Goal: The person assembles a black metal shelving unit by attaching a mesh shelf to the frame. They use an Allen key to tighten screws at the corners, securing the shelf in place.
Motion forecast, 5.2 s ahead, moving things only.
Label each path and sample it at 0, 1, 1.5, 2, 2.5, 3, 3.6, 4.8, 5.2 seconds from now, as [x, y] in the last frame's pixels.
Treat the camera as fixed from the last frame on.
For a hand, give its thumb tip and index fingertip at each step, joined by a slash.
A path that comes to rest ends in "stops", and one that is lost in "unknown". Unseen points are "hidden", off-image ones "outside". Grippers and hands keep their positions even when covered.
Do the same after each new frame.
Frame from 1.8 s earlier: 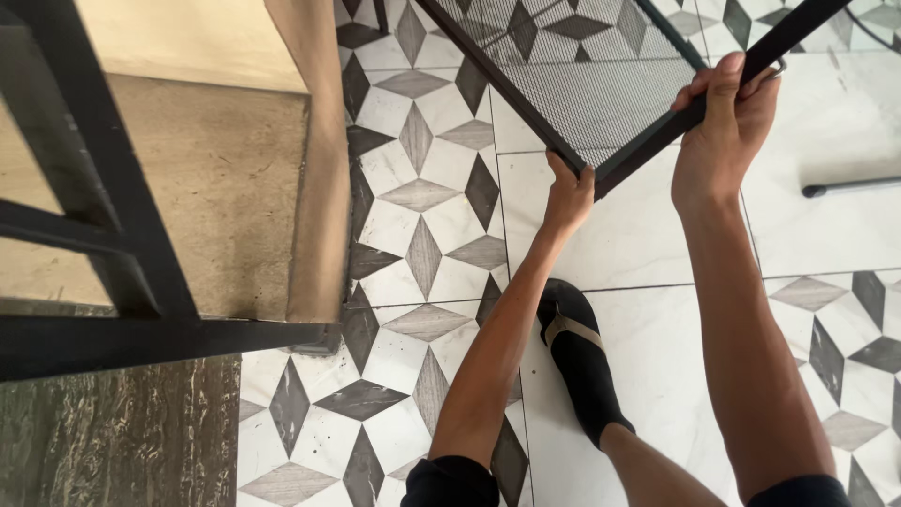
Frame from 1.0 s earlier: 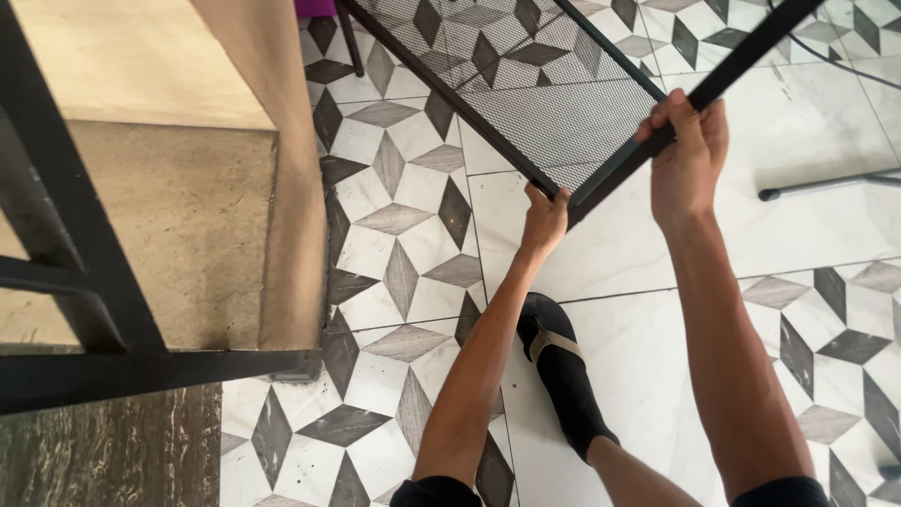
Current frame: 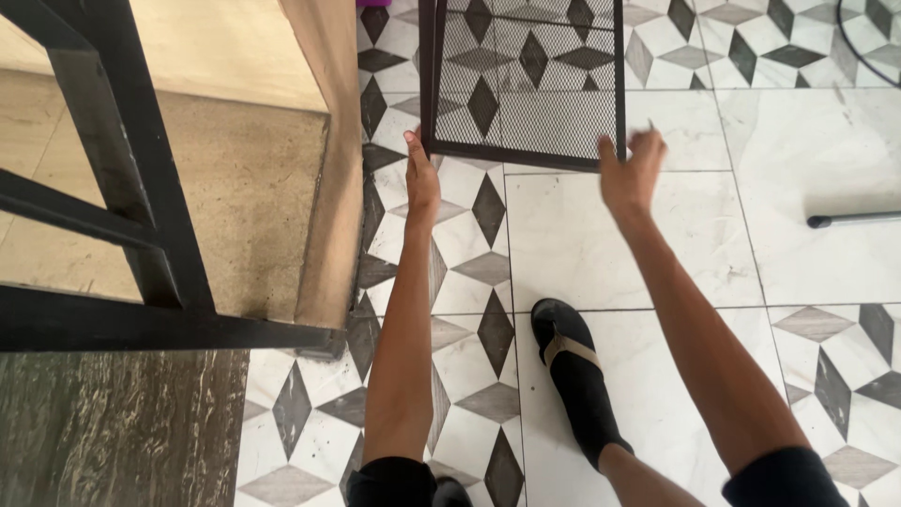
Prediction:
black mesh shelf with attached legs: [524, 63] [555, 30] outside stops
silver Allen key: [652, 130] [659, 179] hidden hidden hidden hidden hidden hidden hidden
left hand: [411, 138]/[419, 126] [438, 158]/[425, 149] [540, 192]/[540, 195] [613, 169]/[615, 173] [687, 100]/[688, 107] [807, 16]/[778, 35] [824, 119]/[793, 119] outside outside
right hand: [601, 137]/[629, 131] [638, 176]/[635, 175] [647, 149]/[618, 165] [633, 156]/[607, 174] [730, 71]/[691, 109] [890, 27]/[861, 47] outside outside unknown

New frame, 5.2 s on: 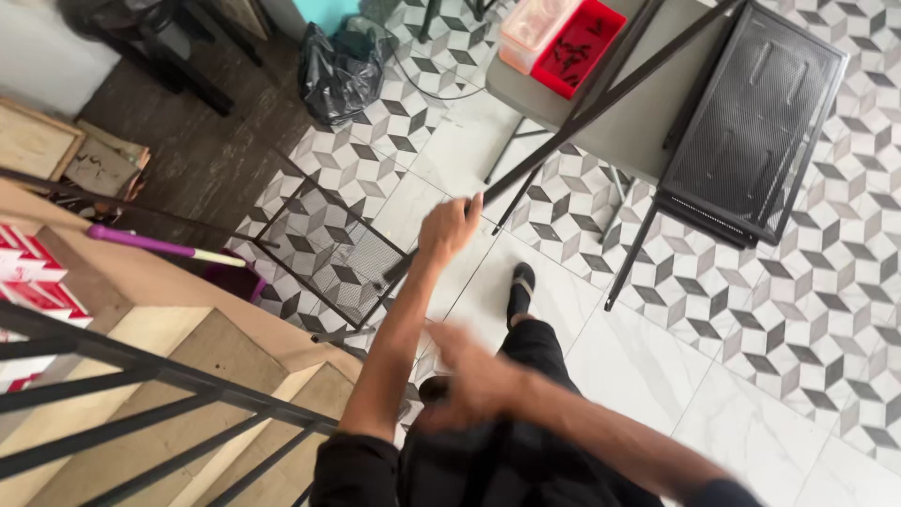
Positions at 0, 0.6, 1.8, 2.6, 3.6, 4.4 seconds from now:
black mesh shelf with attached legs: [329, 253] [329, 253] [329, 253] [329, 253] [329, 253] [355, 275]
long black metal leg pole: [563, 135] outside [661, 22] [401, 227] [345, 247] [368, 286]
left hand: [480, 192]/[470, 210] [510, 208]/[495, 232] [463, 292]/[454, 294] [408, 314]/[407, 312] [398, 329]/[401, 330] [369, 384]/[368, 377]
right hand: [438, 397]/[457, 327] [492, 390]/[497, 363] [660, 207]/[672, 216] [559, 282]/[560, 286] [468, 269]/[475, 273] [450, 198]/[453, 202]

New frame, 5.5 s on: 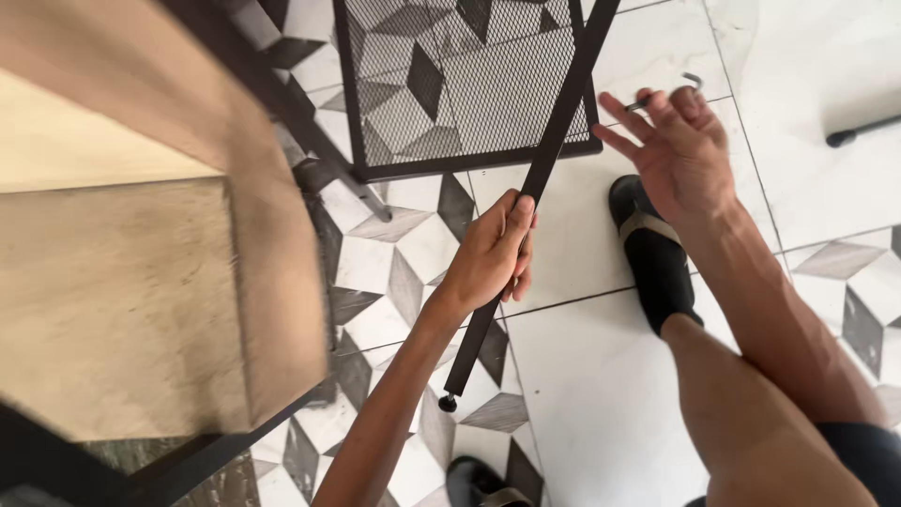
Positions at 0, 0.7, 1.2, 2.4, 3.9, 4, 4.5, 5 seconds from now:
long black metal leg pole: [543, 162] [568, 143] [559, 140] [559, 143] [566, 127] [566, 128] [560, 127] [568, 122]
silver Allen key: [694, 86] [725, 28] [661, 182] [601, 170] [606, 194] [610, 183] [597, 188] [596, 182]
small black screw: [636, 104] [630, 58] [559, 190] [528, 213] stops
left hand: [525, 200]/[535, 229] [544, 228]/[501, 205] [513, 225]/[519, 214] [521, 236]/[515, 198] [524, 235]/[520, 199] [523, 235]/[519, 199] [518, 233]/[516, 198] [519, 233]/[514, 194]
right hand: [660, 102]/[684, 116] [661, 43]/[692, 66] [575, 192]/[610, 188] [532, 217]/[574, 207] [544, 212]/[571, 210] [544, 212]/[584, 217] [540, 219]/[561, 203] [545, 211]/[566, 208]

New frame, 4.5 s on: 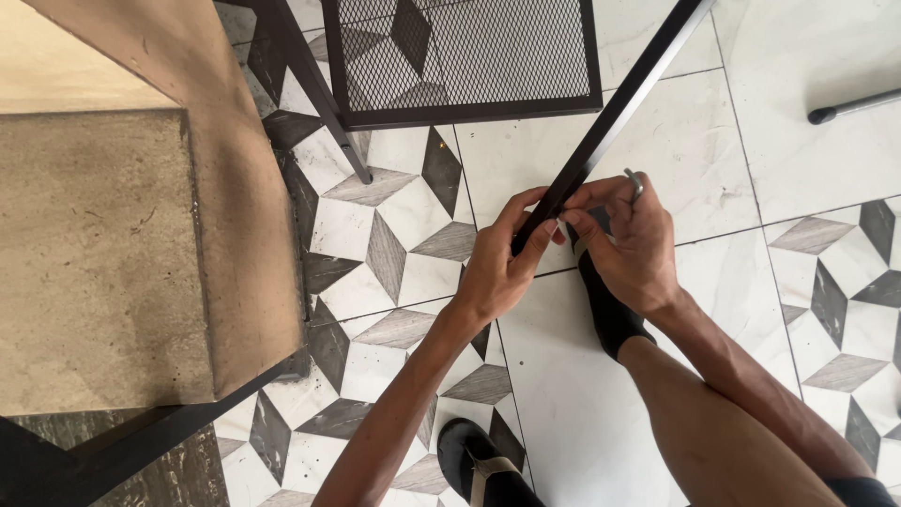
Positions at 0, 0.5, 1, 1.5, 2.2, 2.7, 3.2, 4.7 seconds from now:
silver Allen key: [635, 189] [635, 182] [638, 184] [640, 188] [624, 184] [628, 184] [626, 188] [621, 174]
right hand: [574, 215]/[598, 201] [580, 207]/[601, 206] [581, 209]/[613, 212] [581, 212]/[611, 213] [576, 207]/[587, 205] [573, 215]/[593, 207] [571, 224]/[587, 207] [575, 210]/[587, 201]

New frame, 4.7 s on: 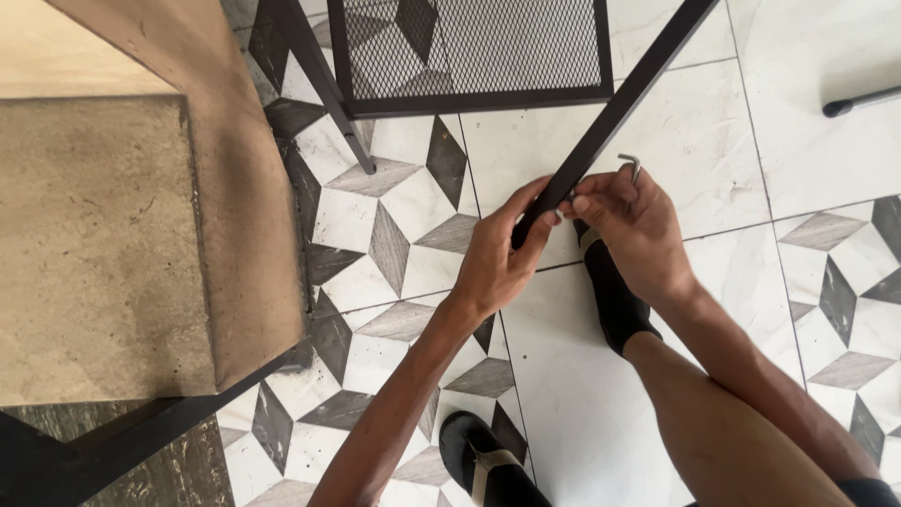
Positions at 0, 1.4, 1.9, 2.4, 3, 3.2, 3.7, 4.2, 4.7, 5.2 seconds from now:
black mesh shelf with attached legs: [472, 37] [472, 37] [472, 37] [472, 37] [472, 37] [457, 32] stops
long black metal leg pole: [612, 118] [689, 119] [703, 86] [693, 86] [691, 71] [687, 65] [685, 62] [674, 51] [673, 40] [668, 43]
silver Allen key: [633, 169] [679, 169] [697, 116] [678, 116] [662, 106] [659, 101] [658, 95] stops
small black screw: [570, 196] hidden [616, 130] [606, 131] [601, 116] [599, 115] [600, 110] hidden hidden hidden
left hand: [554, 216]/[556, 180] [583, 233]/[580, 184] [618, 156]/[600, 138] [606, 156]/[595, 144] [578, 122]/[584, 117] [576, 121]/[588, 117] [582, 117]/[596, 115] [587, 112]/[595, 115] [591, 107]/[592, 105] [602, 92]/[621, 112]
right hand: [586, 205]/[598, 196] [609, 210]/[641, 185] [627, 150]/[654, 118] [616, 146]/[641, 116] [606, 131]/[632, 100] [606, 131]/[631, 96] [605, 127]/[631, 94] [603, 120]/[632, 92] [600, 121]/[627, 91] [604, 118]/[635, 93]

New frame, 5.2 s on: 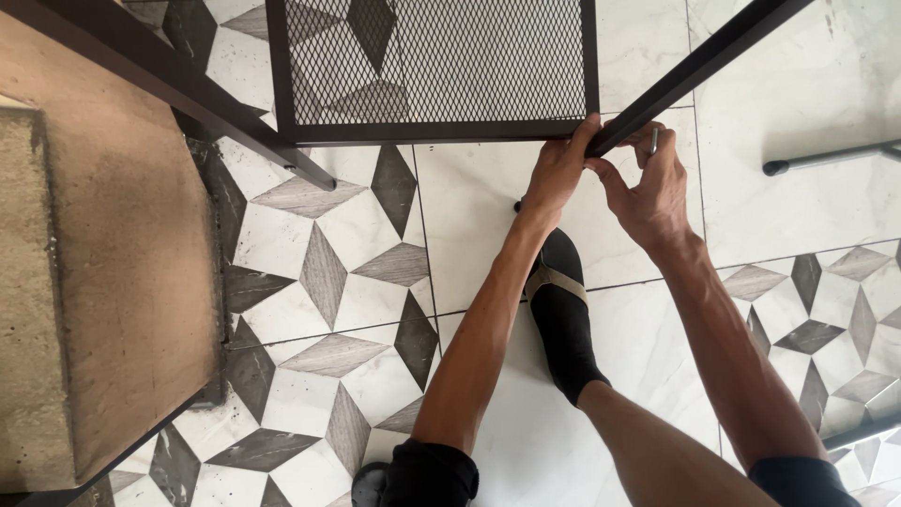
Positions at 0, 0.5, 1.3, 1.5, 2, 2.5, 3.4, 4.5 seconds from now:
long black metal leg pole: [676, 85] [687, 85] [688, 85] [695, 85] [697, 84] [693, 87] stops
silver Allen key: [653, 141] [652, 141] [658, 146] [658, 150] [630, 160] [605, 182] stops
left hand: [592, 123]/[607, 146] [591, 121]/[613, 131] [594, 120]/[615, 131] [595, 121]/[607, 146] [596, 123]/[593, 160] stops
right hand: [593, 159]/[633, 141] [593, 159]/[632, 137] [593, 161]/[632, 136] [593, 164]/[632, 137] [592, 166]/[615, 171] [611, 188]/[597, 203] [606, 195]/[619, 196] [596, 197]/[608, 206]

